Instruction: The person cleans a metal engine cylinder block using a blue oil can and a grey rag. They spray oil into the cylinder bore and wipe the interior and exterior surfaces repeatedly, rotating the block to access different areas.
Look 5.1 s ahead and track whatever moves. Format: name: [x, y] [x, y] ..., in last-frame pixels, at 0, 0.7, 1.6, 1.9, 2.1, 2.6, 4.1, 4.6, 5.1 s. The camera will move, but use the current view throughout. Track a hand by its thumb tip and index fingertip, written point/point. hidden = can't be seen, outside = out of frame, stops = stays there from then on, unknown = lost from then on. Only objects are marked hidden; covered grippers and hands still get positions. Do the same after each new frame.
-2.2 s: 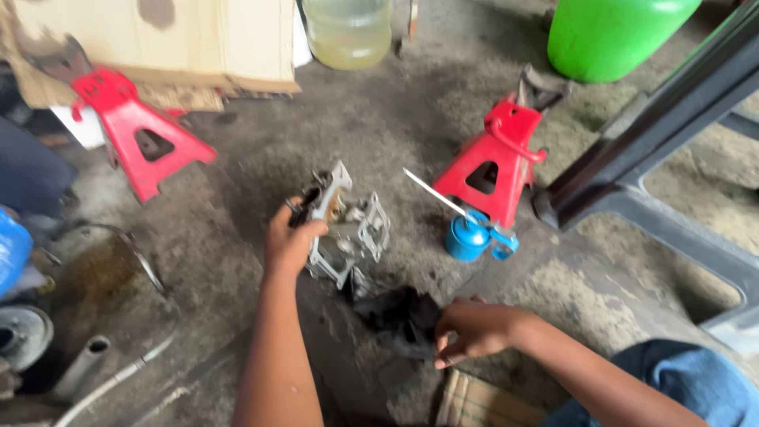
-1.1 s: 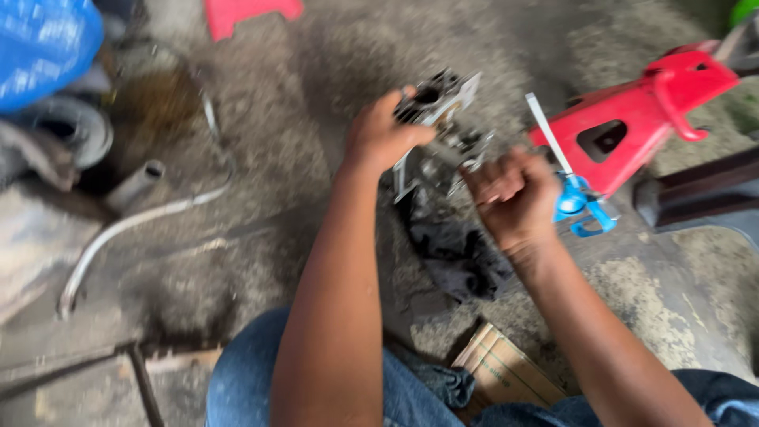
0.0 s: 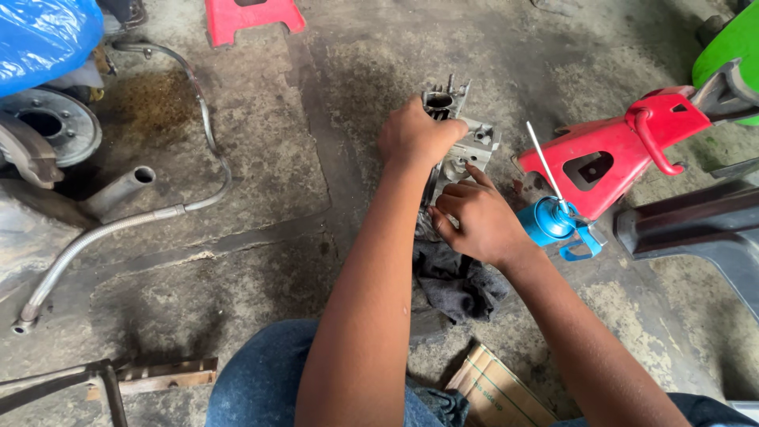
metal engine cylinder block: [458, 140] [466, 146] [467, 158] [465, 159] [465, 160] [453, 168] [461, 170] stops
dark grey rag: [458, 282] [458, 282] [458, 282] [458, 282] [458, 282] [458, 282] [484, 304] [549, 309] [542, 329]
left hand: [461, 127]/[428, 114] [472, 137]/[432, 107] [471, 150]/[433, 94] [469, 150]/[434, 95] [470, 151]/[435, 96] [456, 161]/[429, 98] [457, 171]/[446, 119] [463, 167]/[451, 117] [455, 168]/[447, 125]
right hand: [437, 216]/[442, 215] [445, 239]/[461, 231] [553, 174]/[541, 188] [551, 173]/[538, 187] [498, 207]/[501, 214] [525, 197]/[524, 209] [443, 257]/[462, 243] [642, 292]/[629, 283] [564, 326]/[560, 288]

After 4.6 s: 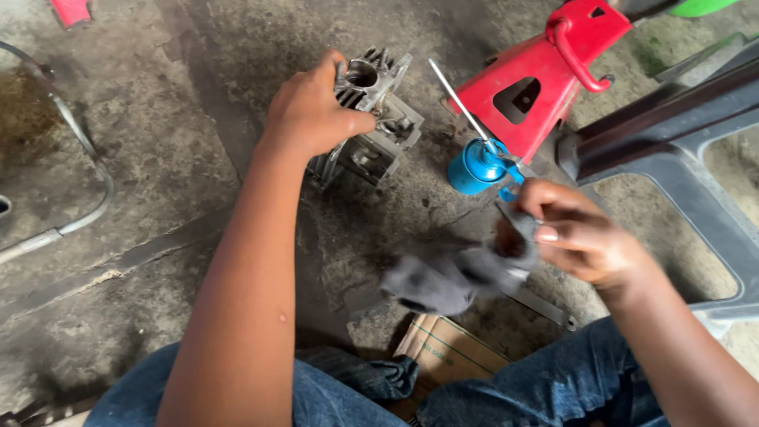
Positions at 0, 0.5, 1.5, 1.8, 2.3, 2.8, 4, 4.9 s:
metal engine cylinder block: [365, 121] [363, 122] [363, 132] [380, 140] [377, 166] [379, 172] [380, 171] [385, 170]
dark grey rag: [457, 270] [471, 282] [497, 267] [505, 244] [534, 233] [544, 242] [551, 249] [553, 246]
left hand: [361, 125]/[339, 67] [353, 127]/[337, 77] [357, 117]/[345, 86] [377, 125]/[360, 101] [379, 138]/[362, 124] [385, 137]/[364, 133] [384, 136]/[368, 143] [387, 132]/[377, 139]
right hand: [549, 234]/[537, 226] [492, 275]/[486, 236] [438, 179]/[429, 177] [437, 177]/[438, 165] [432, 186]/[436, 175] [437, 186]/[441, 169] [442, 185]/[442, 167] [439, 183]/[443, 162]

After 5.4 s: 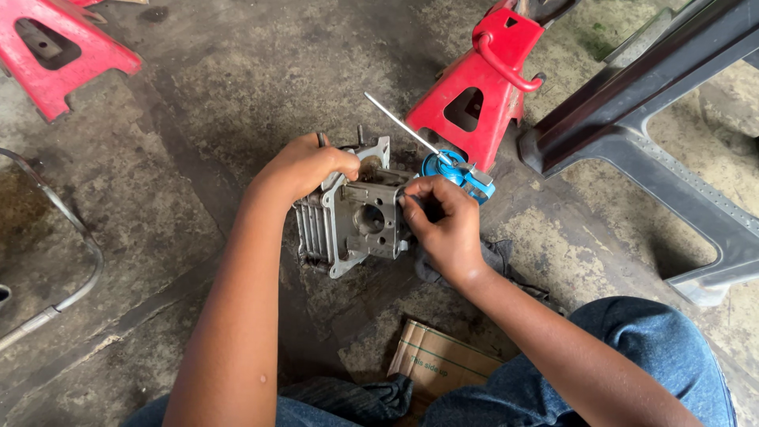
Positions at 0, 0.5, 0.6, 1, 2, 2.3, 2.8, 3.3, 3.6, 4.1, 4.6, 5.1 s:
metal engine cylinder block: [349, 208] [350, 208] [352, 208] [367, 214] [368, 212] [371, 212] [369, 209] [369, 210] [365, 209] [367, 211] stops
dark grey rag: [484, 261] [473, 262] [485, 262] [444, 269] [448, 266] [451, 267] [438, 269] [439, 267] [436, 258] [441, 265] [443, 271] [442, 276]
left hand: [352, 171]/[348, 177] [351, 175]/[338, 176] [353, 176]/[342, 179] [370, 173]/[349, 172] [366, 170]/[350, 174] [370, 173]/[354, 176] [368, 169]/[349, 175] [367, 170]/[350, 172] [365, 171]/[351, 173] [371, 166]/[344, 159] [374, 172]/[346, 164] [375, 172]/[343, 159]
right hand: [406, 201]/[414, 195] [403, 214]/[401, 202] [406, 210]/[406, 202] [425, 198]/[426, 193] [430, 192]/[430, 189] [448, 179]/[445, 183] [429, 196]/[432, 190] [428, 190]/[433, 184] [426, 192]/[424, 192] [428, 194]/[432, 193] [427, 202]/[431, 195] [425, 211]/[427, 196]

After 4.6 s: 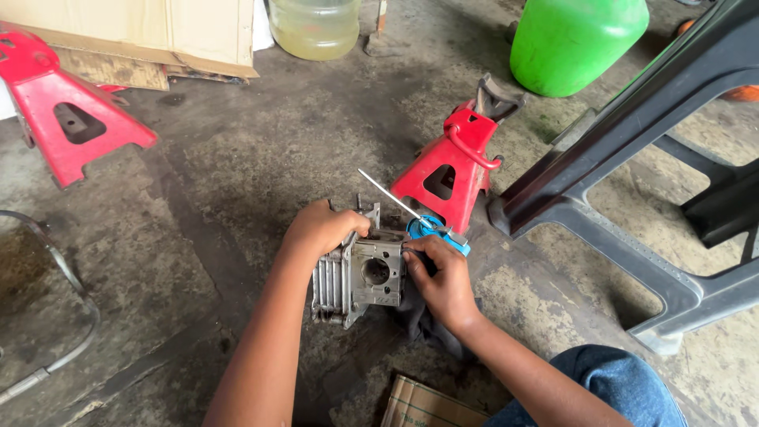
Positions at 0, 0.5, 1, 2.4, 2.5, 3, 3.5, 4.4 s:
metal engine cylinder block: [356, 267] [356, 269] [358, 270] [353, 265] [352, 264] [334, 263] [313, 269] [307, 280]
dark grey rag: [425, 318] [424, 322] [427, 316] [425, 314] [427, 313] [442, 302] [433, 292] [433, 332]
left hand: [361, 231]/[335, 225] [361, 231]/[332, 220] [363, 233]/[337, 225] [355, 229]/[326, 222] [354, 228]/[330, 224] [326, 230]/[320, 231] [284, 241]/[287, 233] [279, 257]/[293, 239]
right hand: [407, 256]/[411, 250] [406, 264]/[407, 250] [410, 251]/[418, 246] [405, 258]/[402, 245] [407, 261]/[401, 247] [434, 238]/[426, 242] [432, 236]/[425, 237] [457, 237]/[453, 229]

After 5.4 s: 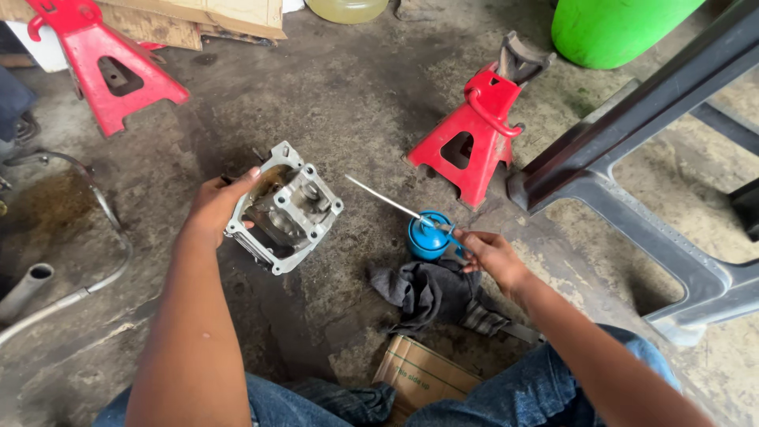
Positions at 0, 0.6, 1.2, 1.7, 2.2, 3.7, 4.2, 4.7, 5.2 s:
metal engine cylinder block: [285, 209] [286, 206] [285, 206] [286, 206] [286, 205] [321, 209] [323, 207] [318, 209] [315, 209]
blue oil can: [429, 235] [434, 236] [443, 241] [444, 241] [444, 241] [441, 205] stops
left hand: [254, 176]/[250, 184] [256, 177]/[254, 184] [258, 176]/[254, 184] [259, 175]/[256, 183] [258, 175]/[256, 182] [323, 183]/[293, 171] [327, 183]/[294, 168] [315, 179]/[286, 172] [317, 185]/[286, 170]
right hand: [459, 234]/[454, 242] [460, 227]/[466, 246] [469, 230]/[466, 240] [464, 228]/[473, 248] [464, 228]/[474, 248] [471, 221]/[483, 212] [390, 274]/[378, 244] [373, 296]/[381, 289] [371, 248]/[374, 259]

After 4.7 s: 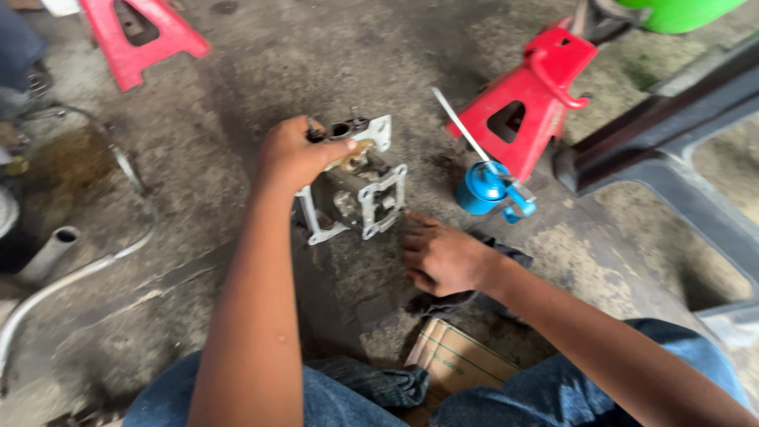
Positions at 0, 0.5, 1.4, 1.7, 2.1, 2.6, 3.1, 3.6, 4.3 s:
metal engine cylinder block: [353, 180] [351, 181] [351, 175] [353, 172] [355, 176] [338, 176] [341, 167] stops
dark grey rag: [468, 279] [468, 279] [462, 274] [446, 254] [403, 235] [404, 235] [403, 229] [402, 240] [412, 220]
left hand: [352, 147]/[319, 138] [356, 154]/[319, 136] [350, 142]/[318, 138] [348, 139]/[321, 137] [357, 142]/[322, 128] [332, 142]/[307, 138] [331, 133]/[312, 142] stops
right hand: [412, 276]/[420, 269] [412, 225]/[415, 237] [445, 282]/[434, 250] [444, 243]/[445, 228] [400, 212]/[402, 194] [409, 213]/[404, 194] [410, 202]/[409, 188] [403, 203]/[400, 192] [405, 189]/[402, 183]

